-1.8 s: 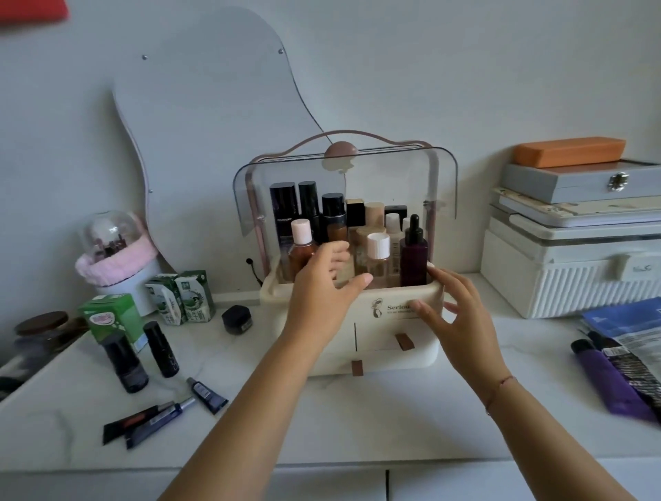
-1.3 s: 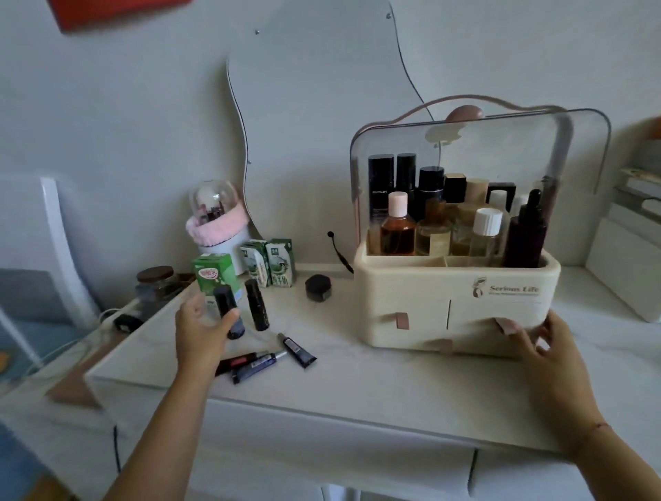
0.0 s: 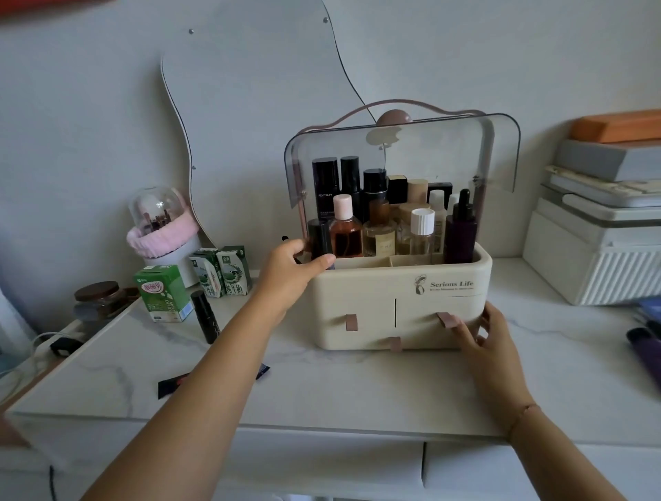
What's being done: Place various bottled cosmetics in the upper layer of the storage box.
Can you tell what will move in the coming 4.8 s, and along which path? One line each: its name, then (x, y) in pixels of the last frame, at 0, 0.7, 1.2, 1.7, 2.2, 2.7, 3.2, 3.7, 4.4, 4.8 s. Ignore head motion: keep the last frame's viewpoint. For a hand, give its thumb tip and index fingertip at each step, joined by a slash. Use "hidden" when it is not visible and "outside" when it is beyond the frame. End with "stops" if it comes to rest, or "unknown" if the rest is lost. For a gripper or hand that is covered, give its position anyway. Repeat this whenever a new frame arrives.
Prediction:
slim black bottle: (205, 316) (205, 316) (205, 316) (267, 273) (366, 215) (355, 233) (346, 241) stops
left hand: (333, 252)/(328, 249) (274, 257)/(271, 244) (215, 300)/(191, 288) (283, 281)/(280, 259) (375, 220)/(366, 172) (366, 223)/(356, 191) (351, 230)/(354, 209) (353, 229)/(348, 201) (293, 293)/(280, 280) (298, 298)/(280, 275)
right hand: (447, 313)/(466, 293) (469, 288)/(480, 269) (457, 294)/(458, 284) (457, 293)/(460, 279) stops

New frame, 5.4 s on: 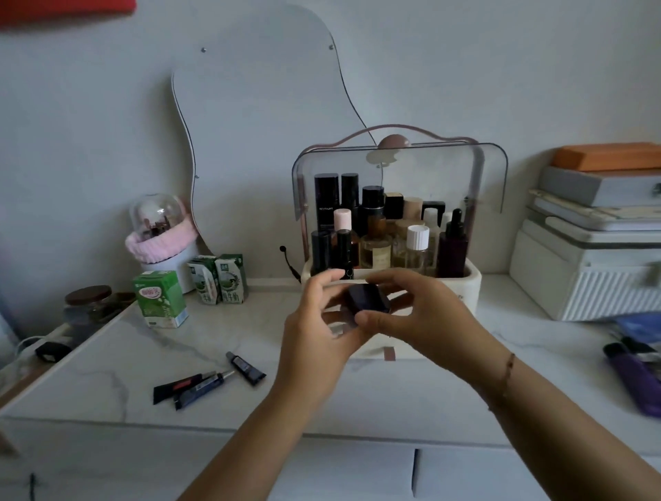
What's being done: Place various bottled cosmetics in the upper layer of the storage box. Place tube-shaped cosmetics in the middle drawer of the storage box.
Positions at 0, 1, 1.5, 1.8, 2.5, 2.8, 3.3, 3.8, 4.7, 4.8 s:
small black jar: (365, 303) (368, 263) (364, 272) stops
small cream drawer with pink tab: (352, 325) (352, 325) (352, 325) (350, 325) (349, 347) (350, 371) (346, 377) stops
small cream drawer with pink tab: hidden hidden hidden (432, 326) (449, 345) (464, 372) (470, 373) stops
pair of small dark tubes: (191, 389) (191, 389) (191, 389) (191, 389) (191, 389) (191, 389) (191, 389) (198, 380) (278, 324) (316, 312)
short dark blue tube: (246, 369) (246, 369) (246, 369) (246, 369) (246, 369) (246, 369) (246, 369) (240, 365) (345, 352) (376, 338)
left hand: (379, 324)/(347, 272) (331, 301)/(314, 265) (332, 306)/(314, 263) (340, 333)/(338, 337) (352, 374)/(365, 381) (356, 413)/(370, 417) (270, 408)/(269, 401) (213, 384)/(200, 362) (278, 338)/(277, 328) (309, 323)/(311, 308)
right hand: (355, 314)/(360, 271) (355, 266)/(374, 265) (372, 268)/(371, 272) (423, 341)/(423, 344) (460, 365)/(445, 380) (480, 402)/(459, 412) (361, 463)/(352, 479) (240, 370)/(255, 355) (349, 360)/(344, 341) (376, 334)/(368, 331)

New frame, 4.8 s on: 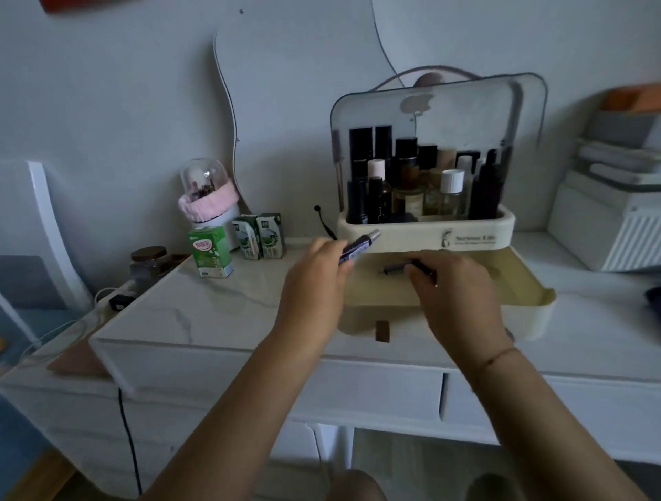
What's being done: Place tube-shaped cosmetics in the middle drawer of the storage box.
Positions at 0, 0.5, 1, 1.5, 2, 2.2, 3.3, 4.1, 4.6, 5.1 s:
small cream drawer with pink tab: (513, 300) (513, 300) (513, 300) (513, 300) (513, 300) (513, 300) (513, 300) (513, 300) (513, 300) (497, 307)
pair of small dark tubes: (353, 249) (370, 277) (367, 286) stops
short dark blue tube: (409, 269) (407, 294) stops
purple tube with black cap: outside outside outside outside (636, 311) (630, 262) (461, 286) stops
black tube with white print: outside outside outside outside outside outside outside (658, 302) (518, 279) (497, 281)
left hand: (348, 253)/(350, 242) (393, 273)/(378, 248) (495, 290)/(472, 256) outside/(637, 320) outside/(651, 336) (563, 315)/(549, 286) (443, 317)/(445, 305) (442, 311)/(450, 297) (424, 305)/(395, 268) (400, 310)/(327, 260)
right hand: (409, 262)/(402, 262) (401, 267)/(396, 268) (573, 283)/(572, 263) outside outside outside outside (644, 298)/outside (507, 287)/(494, 263) (509, 325)/(535, 262)

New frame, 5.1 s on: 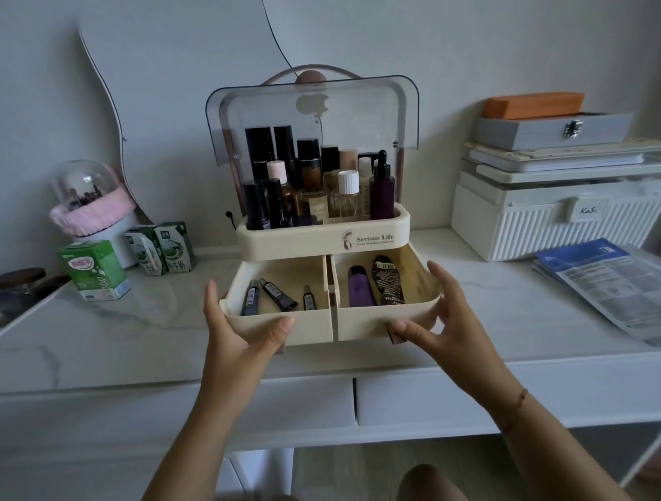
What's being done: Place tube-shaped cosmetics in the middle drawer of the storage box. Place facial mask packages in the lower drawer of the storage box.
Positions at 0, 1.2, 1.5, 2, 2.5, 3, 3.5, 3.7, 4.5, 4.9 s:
small cream drawer with pink tab: (280, 313) (288, 272) stops
small cream drawer with pink tab: (388, 307) (369, 266) stops
wide cream drawer with pink tab: hidden (329, 296) (329, 296) (332, 325) stops
blue and white mask packets: (611, 285) (611, 285) (611, 285) (611, 285) (611, 285) (611, 285) (606, 293) (606, 293) (553, 287) (552, 288)
left hand: (292, 321)/(216, 272) (278, 276)/(262, 260) (271, 280)/(259, 263) (253, 301)/(243, 288) (257, 338)/(236, 313) (458, 293)/(429, 246) (605, 277)/(578, 289) (610, 277)/(606, 281) (566, 240)/(512, 223) (537, 271)/(518, 260)
right hand: (397, 325)/(422, 259) (385, 281)/(403, 277) (324, 295)/(323, 313) (328, 343)/(318, 359) (410, 317)/(423, 295) (545, 284)/(572, 262) outside (653, 291)/outside (626, 266)/(619, 252) (620, 293)/(629, 278)

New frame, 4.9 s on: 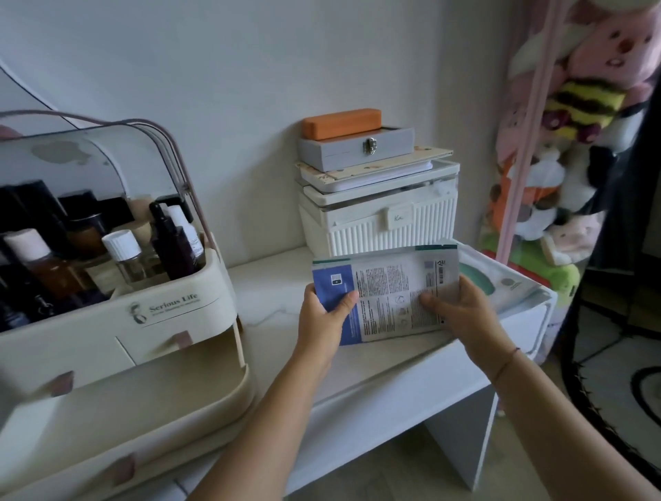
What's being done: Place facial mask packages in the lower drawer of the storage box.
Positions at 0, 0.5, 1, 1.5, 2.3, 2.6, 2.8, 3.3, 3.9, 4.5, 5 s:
blue and white mask packets: (387, 293) (354, 288) (177, 382) (172, 386) (165, 380) (144, 395) stops
white mask packets with green oval: (491, 280) (491, 280) (491, 280) (491, 280) (491, 280) (491, 280) (491, 280) (466, 276) (464, 278) (443, 263) (392, 285)
left hand: (356, 292)/(340, 284) (288, 300)/(271, 292) (39, 429)/(52, 403) (37, 493)/(65, 435) (73, 450)/(87, 396) (142, 365)/(145, 335) (325, 318)/(312, 291) (479, 314)/(457, 287) (476, 315)/(457, 296) (409, 283)/(354, 251) (355, 285)/(343, 275)
right hand: (421, 296)/(426, 281) (388, 291)/(389, 275) (194, 376)/(221, 344) (179, 419)/(185, 386) (160, 428)/(176, 380) (288, 330)/(298, 303) (404, 287)/(420, 272) (492, 281)/(514, 280) (486, 284)/(509, 282) (474, 264)/(475, 251) (429, 284)/(426, 277)

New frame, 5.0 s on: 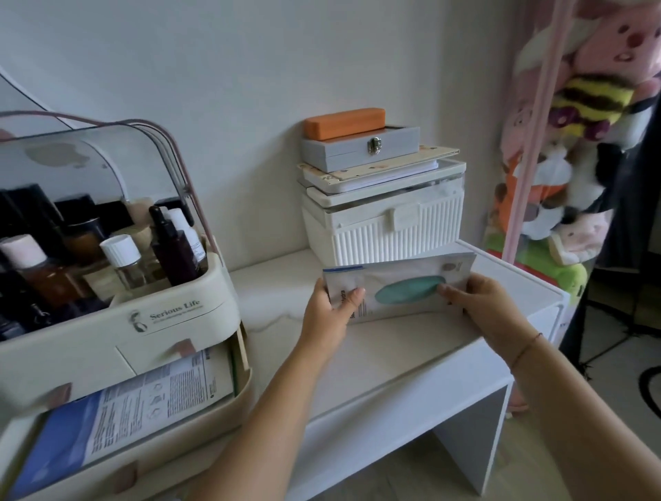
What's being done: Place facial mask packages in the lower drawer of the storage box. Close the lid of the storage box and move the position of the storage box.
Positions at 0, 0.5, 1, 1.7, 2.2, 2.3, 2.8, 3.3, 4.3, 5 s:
wide cream drawer with pink tab: (124, 446) (124, 446) (124, 446) (124, 446) (124, 446) (146, 437) (147, 391) (126, 393) stops
white mask packets with green oval: (401, 288) (348, 302) (146, 420) (115, 420) (126, 409) (126, 410) hidden hidden hidden hidden
clear storage box lid: (77, 174) (77, 174) (77, 174) (77, 174) (77, 174) (77, 174) (77, 174) (77, 174) (30, 195) (55, 229)
left hand: (362, 289)/(349, 278) (286, 313)/(277, 297) (33, 447)/(37, 467) (49, 498)/(56, 436) (65, 474)/(66, 436) (65, 477)/(29, 417) (74, 421)/(53, 408) outside outside outside
right hand: (438, 286)/(435, 279) (405, 289)/(404, 270) (220, 382)/(216, 377) (170, 425)/(181, 382) (166, 435)/(179, 396) (175, 433)/(196, 358) (205, 359)/(225, 341) (190, 287)/(222, 238) (92, 221)/(132, 143) (150, 305)/(190, 239)

